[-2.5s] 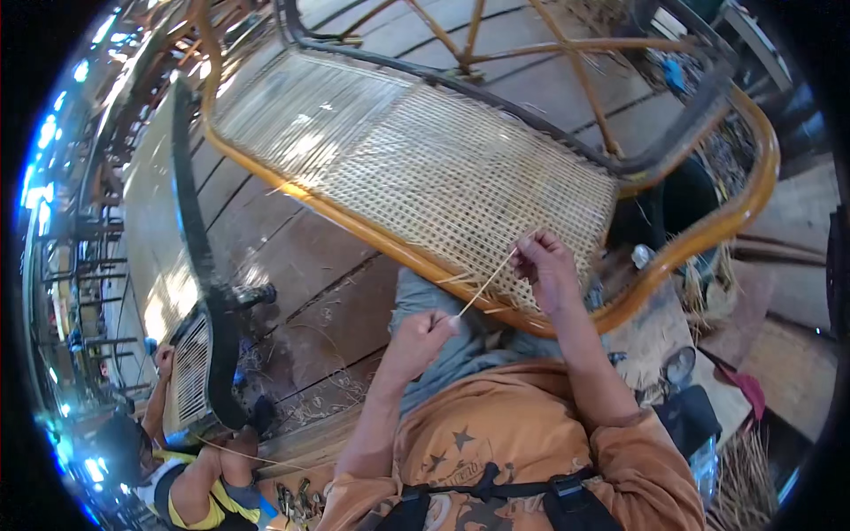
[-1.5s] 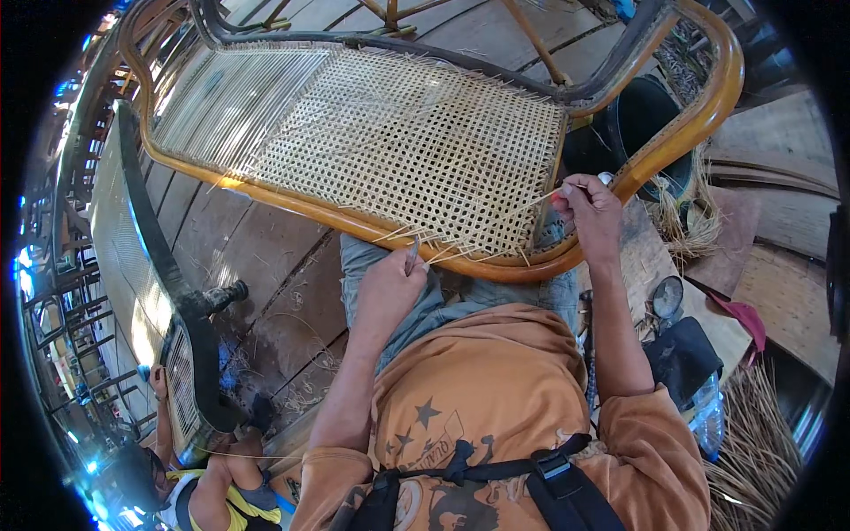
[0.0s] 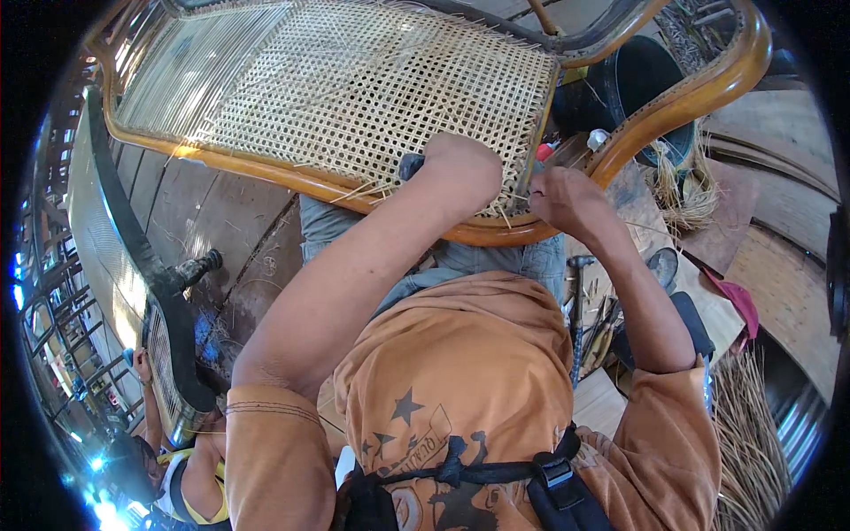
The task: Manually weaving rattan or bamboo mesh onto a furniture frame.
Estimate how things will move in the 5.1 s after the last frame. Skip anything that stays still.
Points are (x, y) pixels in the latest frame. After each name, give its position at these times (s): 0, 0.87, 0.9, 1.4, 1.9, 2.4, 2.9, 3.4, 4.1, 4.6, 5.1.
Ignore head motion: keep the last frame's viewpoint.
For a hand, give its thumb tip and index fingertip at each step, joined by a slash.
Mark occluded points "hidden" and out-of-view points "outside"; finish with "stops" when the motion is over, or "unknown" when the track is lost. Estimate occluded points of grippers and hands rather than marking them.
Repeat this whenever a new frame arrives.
small knife with dark wrapped handle: (413, 166) (412, 157) (411, 156) (425, 197) (404, 168) (439, 158) (429, 162) (413, 170) (388, 175) (346, 170) (427, 175)
short thin rattan strand: (521, 196) (478, 195) (476, 195) (443, 196) hidden hidden hidden hidden hidden hidden (523, 197)
left hand: (476, 184)/(470, 183) (482, 185)/(471, 178) (481, 185)/(470, 178) (412, 203)/(376, 205) (461, 192)/(457, 190) (479, 195)/(476, 194) (476, 193)/(475, 191) (472, 192)/(471, 191) (464, 194)/(456, 189) (436, 191)/(415, 181) (424, 186)/(399, 205)
right hand: (537, 194)/(542, 197) (516, 188)/(517, 186) (515, 188)/(516, 186) (473, 185)/(471, 180) (515, 192)/(522, 190) (509, 197)/(517, 193) (508, 196)/(516, 189) (517, 190)/(520, 189) (511, 193)/(506, 190) (502, 196)/(499, 187) (527, 186)/(530, 181)

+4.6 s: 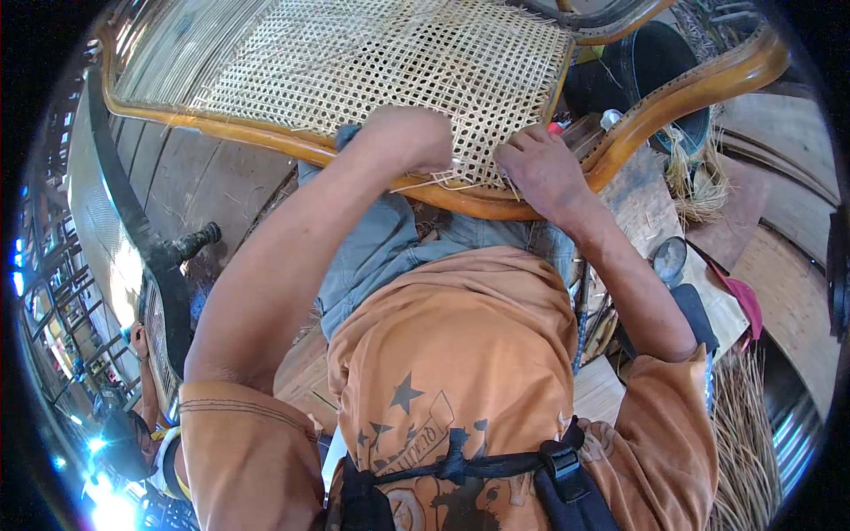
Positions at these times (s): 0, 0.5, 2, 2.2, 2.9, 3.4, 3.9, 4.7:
small knife with dark wrapped handle: (348, 135) (433, 141) (432, 179) (429, 190) (487, 107) (513, 151) (489, 138) (498, 146)
short thin rattan strand: hidden (534, 171) (521, 167) (517, 161) hidden hidden hidden hidden
left hand: (442, 159)/(420, 149) (429, 152)/(402, 171) (440, 182)/(420, 183) (435, 193)/(425, 192) (499, 124)/(488, 137) (533, 165)/(517, 169) (508, 149)/(500, 155) (523, 160)/(515, 163)
right hand: (512, 169)/(508, 159) (538, 159)/(541, 154) (541, 159)/(548, 157) (538, 162)/(544, 158) (589, 140)/(590, 135) (641, 190)/(639, 188) (636, 135)/(636, 132) (639, 145)/(636, 138)

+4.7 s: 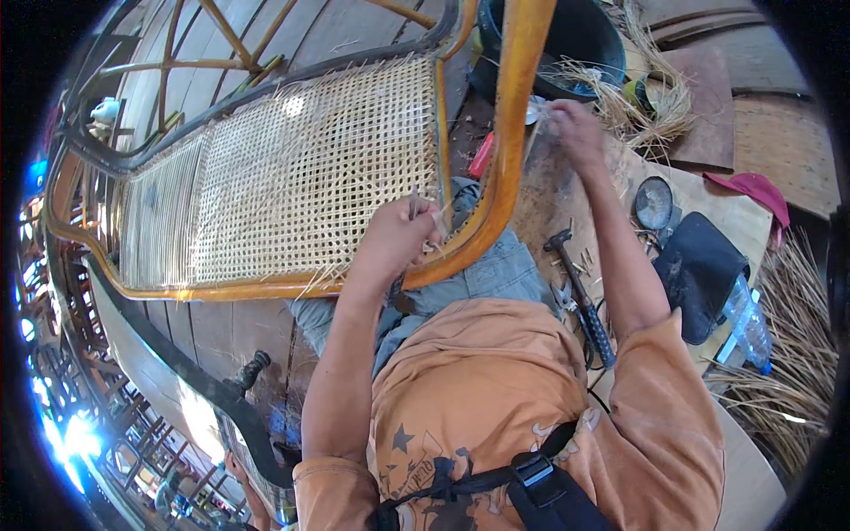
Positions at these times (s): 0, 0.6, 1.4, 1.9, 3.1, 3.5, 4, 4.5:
small knife with dark wrapped handle: (410, 215) (400, 259) (397, 264) (393, 259) (391, 240) (384, 230) (376, 236) (360, 296)
short thin rattan strand: hidden (482, 207) (463, 210) (547, 190) hidden hidden hidden hidden
left hand: (437, 215)/(436, 218) (435, 213)/(435, 221) (431, 217)/(431, 227) (422, 213)/(419, 226) (401, 254)/(381, 251) (405, 236)/(407, 243) (397, 237)/(409, 249) (363, 244)/(385, 256)
right hand: (555, 112)/(550, 107) (506, 215)/(499, 208) (493, 224)/(483, 211) (576, 218)/(570, 200) (472, 194)/(465, 181) (454, 197)/(452, 194) (450, 201)/(442, 189) (446, 203)/(444, 198)

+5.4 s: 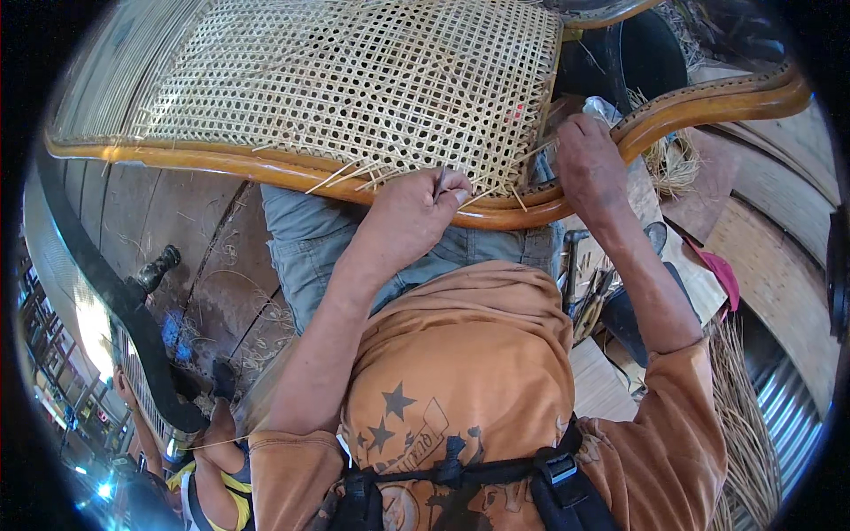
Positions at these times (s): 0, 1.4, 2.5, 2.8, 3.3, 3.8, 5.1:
small knife with dark wrapped handle: (440, 186) hidden hidden (444, 178) (451, 183) (462, 191) (430, 191)
short thin rattan strand: (537, 150) hidden hidden (564, 111) (586, 105) (574, 111) hidden
left hand: (461, 195)/(461, 191) (476, 173)/(454, 174) (457, 194)/(434, 196) (450, 197)/(427, 201) (461, 196)/(429, 201) (455, 198)/(435, 202) (441, 200)/(411, 201)
right hand: (566, 148)/(561, 135) (640, 144)/(639, 123) (546, 164)/(550, 156) (539, 159)/(548, 160) (552, 146)/(558, 149) (548, 153)/(553, 153) (621, 306)/(620, 302)

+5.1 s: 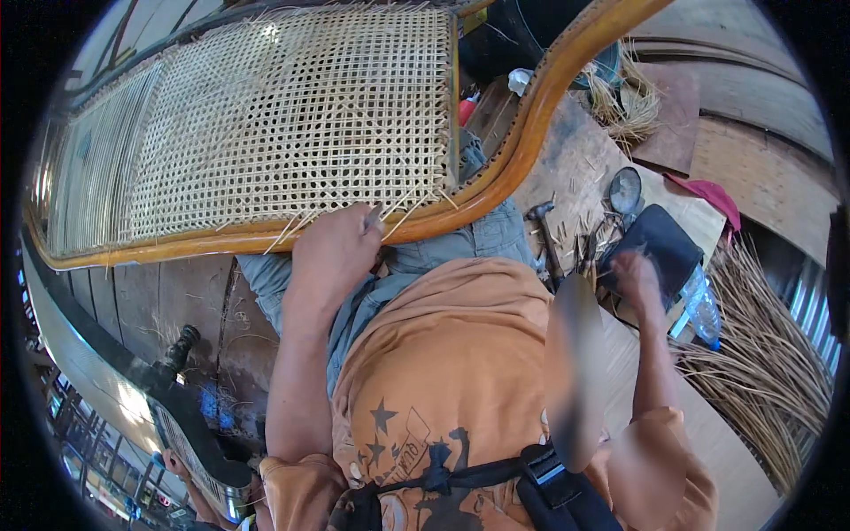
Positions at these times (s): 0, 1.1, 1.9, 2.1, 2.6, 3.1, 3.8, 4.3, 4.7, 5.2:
small knife with dark wrapped handle: (371, 219) (375, 215) (336, 154) (365, 162) (307, 221) (336, 175) (324, 201) (314, 198) (271, 235) (269, 251)
left hand: (381, 224)/(359, 233) (385, 224)/(367, 233) (355, 159)/(324, 187) (355, 184)/(336, 191) (383, 200)/(374, 201) (400, 190)/(399, 188) (398, 199)/(393, 199) (395, 193)/(380, 189) (367, 209)/(344, 212) (374, 208)/(345, 219)
right hand: (617, 266)/(616, 262) (455, 147)/(460, 146) (420, 187)/(419, 178) (425, 180)/(428, 172) (439, 185)/(442, 176) (433, 187)/(434, 166) (441, 185)/(439, 177) (435, 175)/(434, 166) (426, 180)/(430, 172) (403, 196)/(400, 194)

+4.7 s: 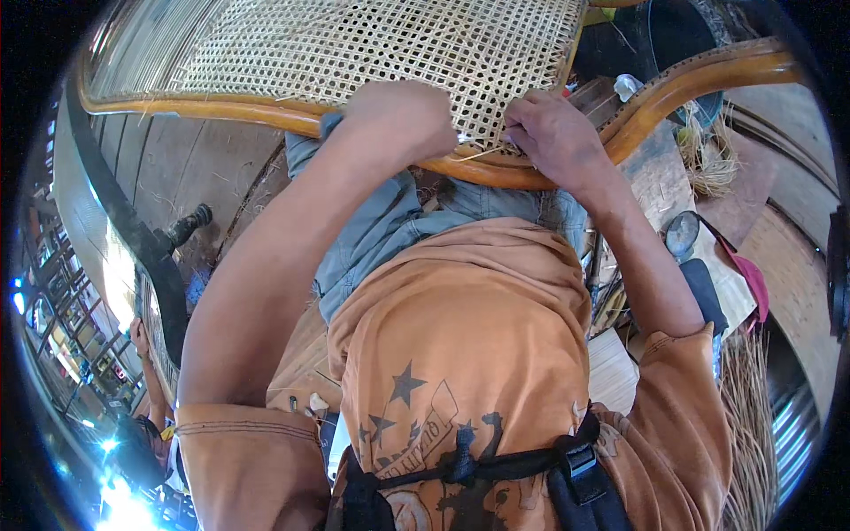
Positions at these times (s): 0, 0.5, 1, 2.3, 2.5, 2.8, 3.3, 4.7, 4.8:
small knife with dark wrapped handle: (332, 123) (326, 135) (365, 119) (423, 124) (404, 125) (392, 114) (361, 86) (488, 131) (486, 130)
left hand: (444, 134)/(417, 130) (455, 133)/(419, 133) (447, 132)/(439, 132) (481, 144)/(479, 144) (471, 142)/(470, 142) (467, 141)/(466, 137) (458, 131)/(428, 121) (479, 148)/(456, 148) (476, 148)/(454, 150)
right hand: (511, 133)/(517, 127) (485, 136)/(481, 135) (497, 145)/(504, 142) (510, 146)/(520, 143) (526, 142)/(526, 141) (518, 144)/(522, 138) (494, 137)/(503, 130) (535, 126)/(550, 131) (534, 125)/(551, 128)

